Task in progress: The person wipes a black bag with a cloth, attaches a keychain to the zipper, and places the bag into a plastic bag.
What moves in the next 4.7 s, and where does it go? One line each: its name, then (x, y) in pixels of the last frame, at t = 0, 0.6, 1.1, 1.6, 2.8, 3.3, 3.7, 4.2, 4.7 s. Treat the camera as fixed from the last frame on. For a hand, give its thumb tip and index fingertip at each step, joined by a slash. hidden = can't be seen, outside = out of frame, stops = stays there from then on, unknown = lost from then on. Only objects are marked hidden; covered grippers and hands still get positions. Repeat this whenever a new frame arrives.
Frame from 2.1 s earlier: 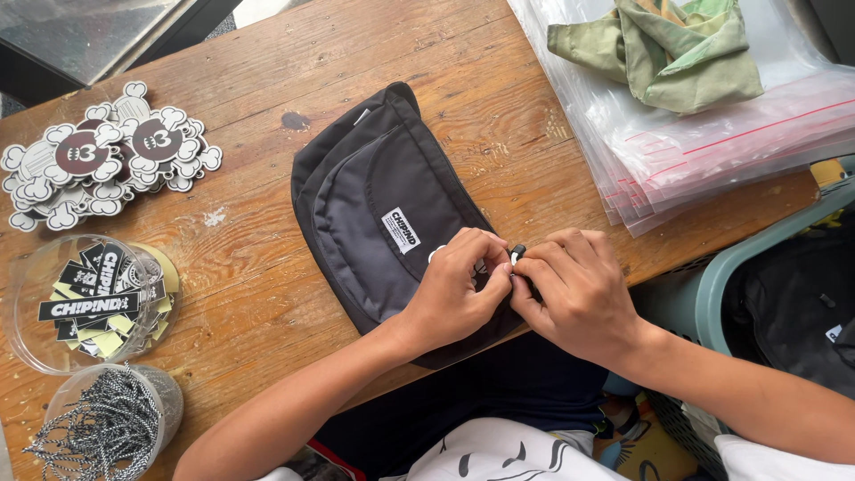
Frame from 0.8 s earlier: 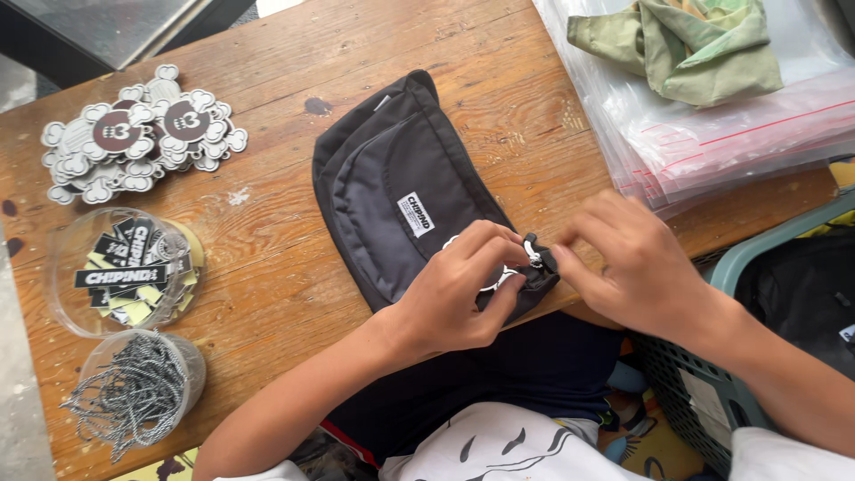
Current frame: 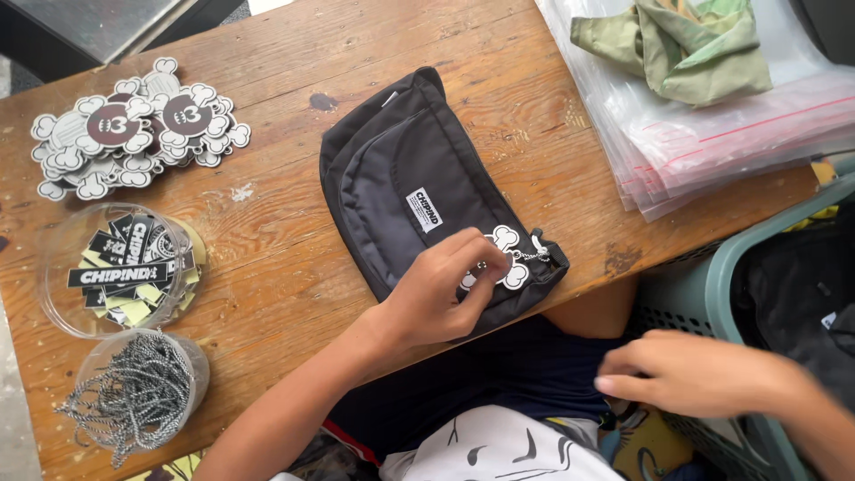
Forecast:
black and grey pouch bag: (425, 203) (427, 216) (450, 209) (768, 230) (804, 362) (804, 362) (804, 362) (804, 362) hidden
skull and crossbones keychain tag: (492, 261) (488, 263) (386, 275) (634, 206) (799, 356) (799, 356) (799, 356) (799, 356) hidden
green cloth: (681, 48) (681, 48) (681, 48) (681, 48) (681, 48) (675, 38) (585, 92) (453, 173) (393, 163)
clear zip plastic bag: hidden hidden hidden hidden (720, 104) (720, 104) (744, 71) (466, 154) (446, 183)
left hand: (495, 266)/(500, 274) (527, 377)/(514, 337) (368, 318)/(345, 316) (597, 220)/(579, 205) (682, 153)/(675, 145) (687, 116)/(678, 123) (645, 110)/(630, 119) (417, 269)/(418, 261) (383, 217)/(364, 156)
right hand: (598, 386)/(609, 398) (396, 152)/(370, 101) (533, 170)/(546, 180) outside (722, 98)/(759, 58) (725, 46)/(730, 51) unknown

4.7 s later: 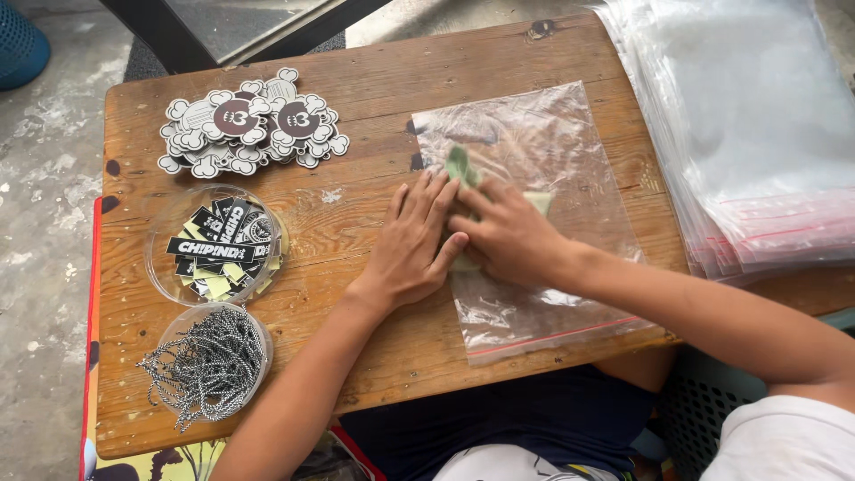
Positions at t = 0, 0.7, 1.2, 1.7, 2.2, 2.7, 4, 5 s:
green cloth: (481, 194) (489, 250) (417, 101) (467, 170) (501, 193) (570, 88) (607, 280) (475, 210)
left hand: (469, 241)/(460, 183) (470, 298)/(443, 185) (484, 312)/(445, 194) (482, 311)/(458, 203) (484, 309)/(466, 209) (482, 312)/(467, 212) (480, 310)/(465, 213) (450, 260)/(447, 196)
right hand: (456, 242)/(452, 224) (509, 275)/(483, 254) (417, 113)/(413, 108) (480, 187)/(451, 172) (510, 213)/(489, 179) (567, 119)/(557, 79) (613, 299)/(588, 267) (457, 257)/(439, 239)

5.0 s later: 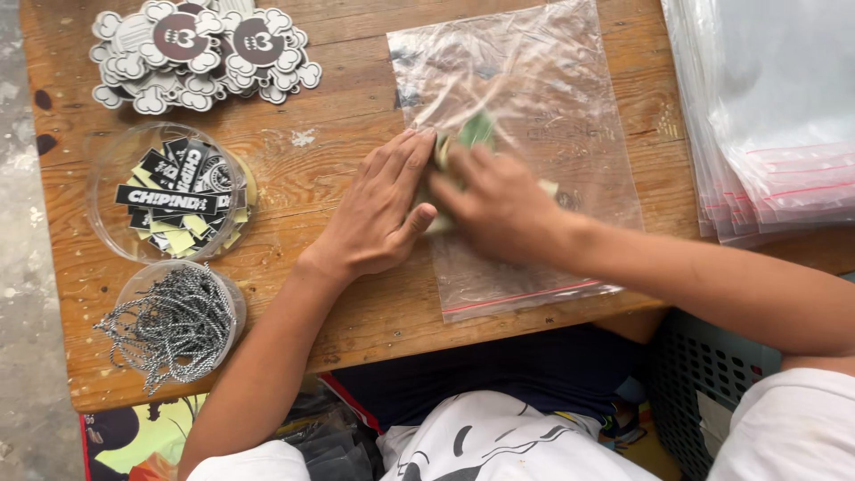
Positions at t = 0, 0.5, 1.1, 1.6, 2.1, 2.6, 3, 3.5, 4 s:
green cloth: (468, 154) (396, 73) (549, 24) (604, 255) (713, 141) (788, 134) (750, 147) (532, 209) (423, 319)
clear zip plastic bag: (518, 160) (518, 160) (518, 160) (518, 160) (539, 177) (566, 163) (520, 176) (513, 165) (507, 160)
left hand: (437, 212)/(436, 136) (457, 247)/(410, 123) (464, 255)/(474, 169) (462, 243)/(478, 188) (493, 230)/(492, 237) (407, 45)/(417, 64) (403, 63)/(397, 85) (440, 164)/(442, 130) (429, 166)/(424, 104)
right hand: (447, 207)/(427, 187) (410, 109)/(387, 87) (547, 61)/(540, 21) (603, 278)/(586, 247) (724, 137)/(702, 103) (833, 100)/(810, 74) (786, 117)/(766, 93) (550, 217)/(520, 185) (431, 322)/(405, 312)

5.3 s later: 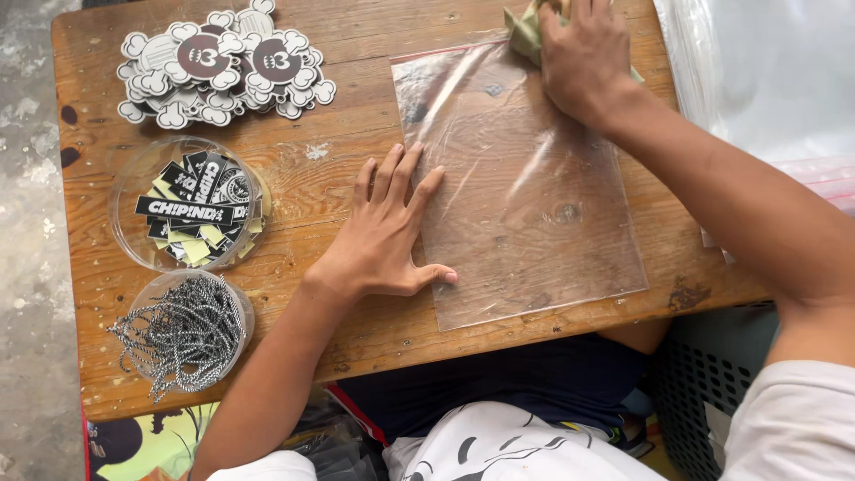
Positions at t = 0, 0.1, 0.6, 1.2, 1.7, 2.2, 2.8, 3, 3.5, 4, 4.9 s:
green cloth: (534, 29) (532, 70) (584, 80) (584, 229) (490, 213) (453, 175) (409, 59) (414, 127) (587, 156) (507, 180) (804, 98)
left hand: (461, 283)/(441, 171) (463, 282)/(442, 169) (460, 283)/(444, 172) (460, 283)/(445, 171) (442, 209)/(444, 174) (441, 215)/(434, 149) (464, 283)/(421, 149) (461, 270)/(419, 152) (455, 274)/(436, 164) (437, 206)/(438, 169) (468, 221)/(467, 219)
right hand: (540, 54)/(538, 20) (539, 97)/(525, 59) (591, 115)/(581, 71) (596, 249)/(581, 215) (500, 251)/(481, 216) (441, 218)/(427, 203) (417, 74)/(407, 48) (420, 147)/(391, 116) (593, 172)/(582, 140) (512, 209)/(497, 182) (791, 132)/outside

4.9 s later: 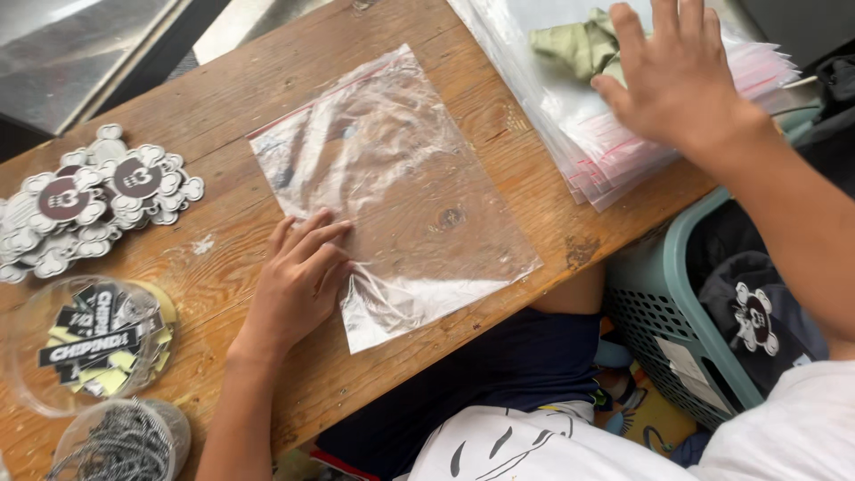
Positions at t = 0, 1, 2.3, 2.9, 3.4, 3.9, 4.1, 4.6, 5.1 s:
black and grey pouch bag: (761, 314) (761, 314) (761, 314) (761, 314) outside (563, 274) (490, 255) (412, 281) (543, 265)
skull and crossbones keychain tag: (756, 318) (756, 318) (756, 318) (756, 318) (784, 287) (468, 199) (392, 199) (358, 224) (460, 215)
clear zip plastic bag: (390, 200) (383, 168) (377, 185) (357, 178) (357, 178) (357, 178) (357, 178) (357, 178) (366, 186)
left hand: (350, 260)/(349, 259) (387, 278)/(378, 274) (420, 329)/(363, 283) (750, 293)/(731, 278) (820, 250)/(820, 228) (498, 208)/(484, 181) (415, 208)/(406, 187) (366, 222)/(375, 219) (410, 319)/(397, 301)
right hand: (596, 84)/(614, 8) (451, 154)/(452, 153) (496, 278)/(487, 221) outside outside (672, 299)/(632, 193) (534, 235)/(511, 187) (397, 331)/(395, 231) (535, 264)/(510, 211)

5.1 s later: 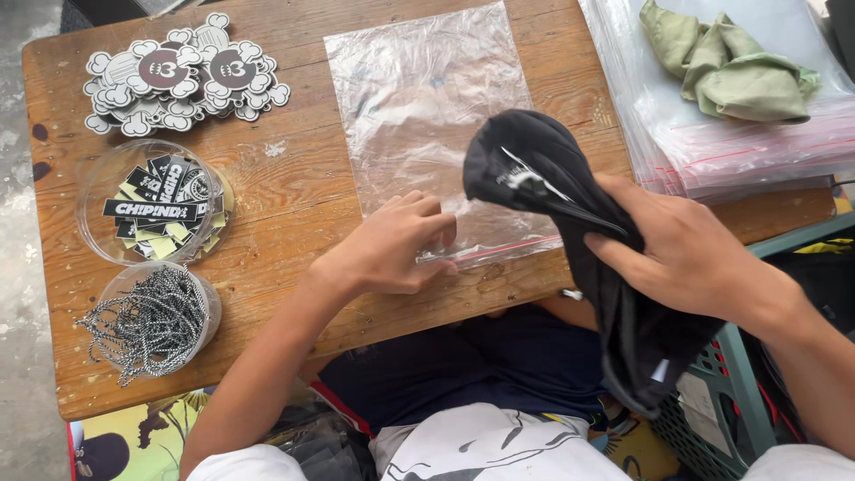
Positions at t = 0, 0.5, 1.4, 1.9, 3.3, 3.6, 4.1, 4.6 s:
black and grey pouch bag: (601, 247) (587, 308) (496, 210) (477, 192) (435, 103) stops
skull and crossbones keychain tag: (532, 180) (521, 281) (429, 144) (425, 114) (383, 45) stops
clear zip plastic bag: (438, 136) (446, 126) (439, 111) (431, 105) (441, 120) (416, 117) stops
left hand: (453, 268)/(446, 248) (469, 221)/(458, 228) (494, 236)/(461, 188) (447, 226)/(427, 208) (388, 280)/(404, 238) (207, 302)/(185, 289) (98, 279)/(94, 272) (79, 265)/(73, 258)
right hand: (595, 242)/(584, 186) (609, 318)/(567, 260) (523, 223)/(556, 175) (553, 314)/(525, 165) (547, 218)/(533, 191) (372, 253)/(357, 228) (171, 224)/(175, 198) (181, 191)/(183, 193)

